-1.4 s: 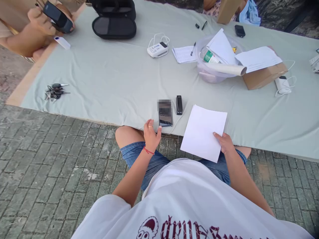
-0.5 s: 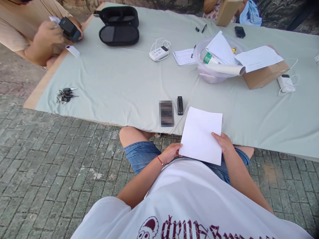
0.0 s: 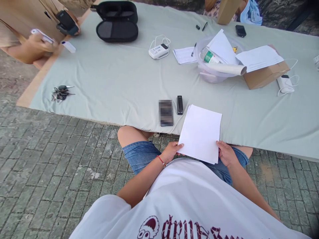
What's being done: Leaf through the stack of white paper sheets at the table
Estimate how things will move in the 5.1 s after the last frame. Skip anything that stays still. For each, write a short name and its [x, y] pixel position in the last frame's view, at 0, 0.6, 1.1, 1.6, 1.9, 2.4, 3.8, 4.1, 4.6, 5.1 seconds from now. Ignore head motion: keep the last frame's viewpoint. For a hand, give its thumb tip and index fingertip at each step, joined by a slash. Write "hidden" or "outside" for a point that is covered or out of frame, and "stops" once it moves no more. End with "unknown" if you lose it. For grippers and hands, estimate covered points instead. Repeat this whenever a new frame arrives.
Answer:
stack of white paper sheets: [201, 133] [201, 131] [203, 132] [204, 132] [204, 132] [203, 131] [201, 130] [202, 131] [213, 130] [205, 130]
left hand: [185, 144]/[184, 148] [184, 143]/[181, 149] [161, 110]/[160, 106] [168, 109]/[166, 104] [168, 109]/[165, 103] [172, 135]/[172, 141] [184, 142]/[179, 145] [183, 142]/[182, 140] [184, 142]/[185, 143] [187, 141]/[187, 146]
right hand: [215, 142]/[214, 142] [213, 145]/[211, 143] [213, 147]/[213, 143] [214, 147]/[213, 143] [214, 147]/[214, 143] [213, 146]/[212, 142] [213, 144]/[212, 141] [214, 145]/[213, 142] [230, 144]/[231, 141] [217, 146]/[216, 141]

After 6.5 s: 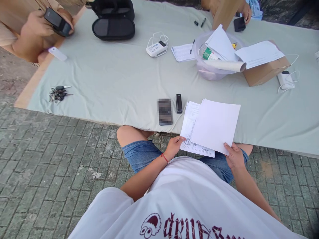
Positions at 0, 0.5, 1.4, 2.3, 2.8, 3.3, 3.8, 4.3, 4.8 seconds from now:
left hand: [184, 138]/[186, 141] [189, 140]/[187, 144] [185, 137]/[182, 141] [188, 140]/[187, 143] [188, 141]/[185, 144] [188, 141]/[184, 142] [186, 141]/[182, 134] [187, 142]/[187, 139] [169, 135]/[171, 132]
right hand: [224, 143]/[225, 139] [218, 145]/[217, 140] [224, 144]/[224, 140] [220, 145]/[219, 140] [220, 145]/[220, 142] [229, 144]/[229, 140] [221, 146]/[221, 142] [219, 143]/[216, 142] [215, 144]/[213, 141]

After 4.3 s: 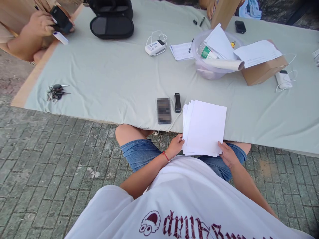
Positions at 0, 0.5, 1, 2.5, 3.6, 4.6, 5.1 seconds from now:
left hand: [185, 141]/[186, 138] [167, 134]/[169, 131] [164, 129]/[162, 121] [176, 135]/[176, 141] [181, 138]/[181, 140] [182, 138]/[181, 141] [180, 137]/[176, 134]
right hand: [217, 142]/[215, 141] [214, 143]/[212, 140] [214, 144]/[213, 139] [214, 143]/[213, 139] [219, 142]/[219, 138] [214, 143]/[214, 141] [225, 142]/[226, 139]

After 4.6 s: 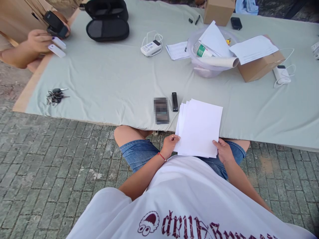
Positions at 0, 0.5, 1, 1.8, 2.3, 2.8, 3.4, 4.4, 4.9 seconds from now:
stack of white paper sheets: [198, 128] [207, 128] [197, 129] [201, 127] [196, 130] [202, 128] [194, 131] [196, 130] [194, 133]
left hand: [180, 137]/[179, 140] [178, 136]/[174, 133] [180, 137]/[179, 140] [178, 135]/[177, 135] [179, 137]/[176, 140] [178, 136]/[175, 137] [176, 134]/[175, 136] [179, 134]/[178, 134] [188, 147]/[188, 144]
right hand: [213, 141]/[212, 139] [224, 140]/[225, 137] [212, 140]/[212, 138] [220, 140]/[220, 139] [214, 142]/[213, 142] [222, 141]/[222, 140] [211, 144]/[211, 143] [213, 141]/[210, 143] [209, 145]/[206, 147]

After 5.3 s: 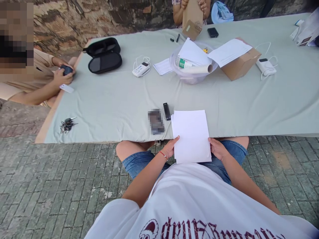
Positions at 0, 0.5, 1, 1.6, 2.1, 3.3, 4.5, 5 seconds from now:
stack of white paper sheets: [191, 136] [196, 118] [198, 104] [197, 106] [198, 107] [192, 132] [189, 133] [190, 133]
left hand: [181, 137]/[184, 138] [184, 131]/[185, 125] [182, 111]/[181, 103] [180, 115]/[181, 106] [183, 117]/[182, 111] [179, 123]/[180, 122] [183, 121]/[185, 124] [180, 122]/[179, 126]
right hand: [207, 139]/[204, 141] [208, 131]/[205, 130] [206, 112]/[206, 100] [202, 111]/[201, 103] [202, 112]/[201, 102] [205, 128]/[202, 128] [180, 114]/[179, 116] [180, 116]/[182, 117]

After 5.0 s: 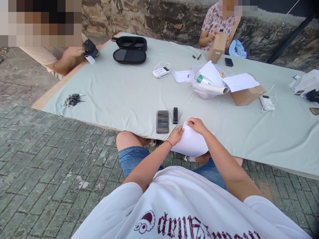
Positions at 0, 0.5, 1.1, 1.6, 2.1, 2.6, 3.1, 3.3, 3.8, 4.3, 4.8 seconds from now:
stack of white paper sheets: [191, 141] [191, 141] [192, 141] [191, 140] [192, 138] [194, 139] [194, 138] [194, 138] [195, 136] [203, 127] [208, 118]
left hand: [185, 129]/[183, 132] [185, 128]/[184, 132] [185, 128]/[183, 132] [183, 127]/[183, 130] [183, 127]/[183, 129] [180, 126]/[181, 130] [180, 126]/[181, 129] [181, 127]/[181, 129] [184, 128]/[185, 127] [192, 125]/[192, 119] [195, 122]/[194, 115]
right hand: [187, 123]/[187, 125] [187, 122]/[185, 124] [187, 123]/[184, 123] [189, 123]/[189, 126] [203, 128]/[200, 129] [210, 129]/[206, 127] [208, 131]/[205, 132] [209, 131]/[205, 132] [212, 129]/[208, 131] [223, 119]/[218, 115] [226, 118]/[225, 111]

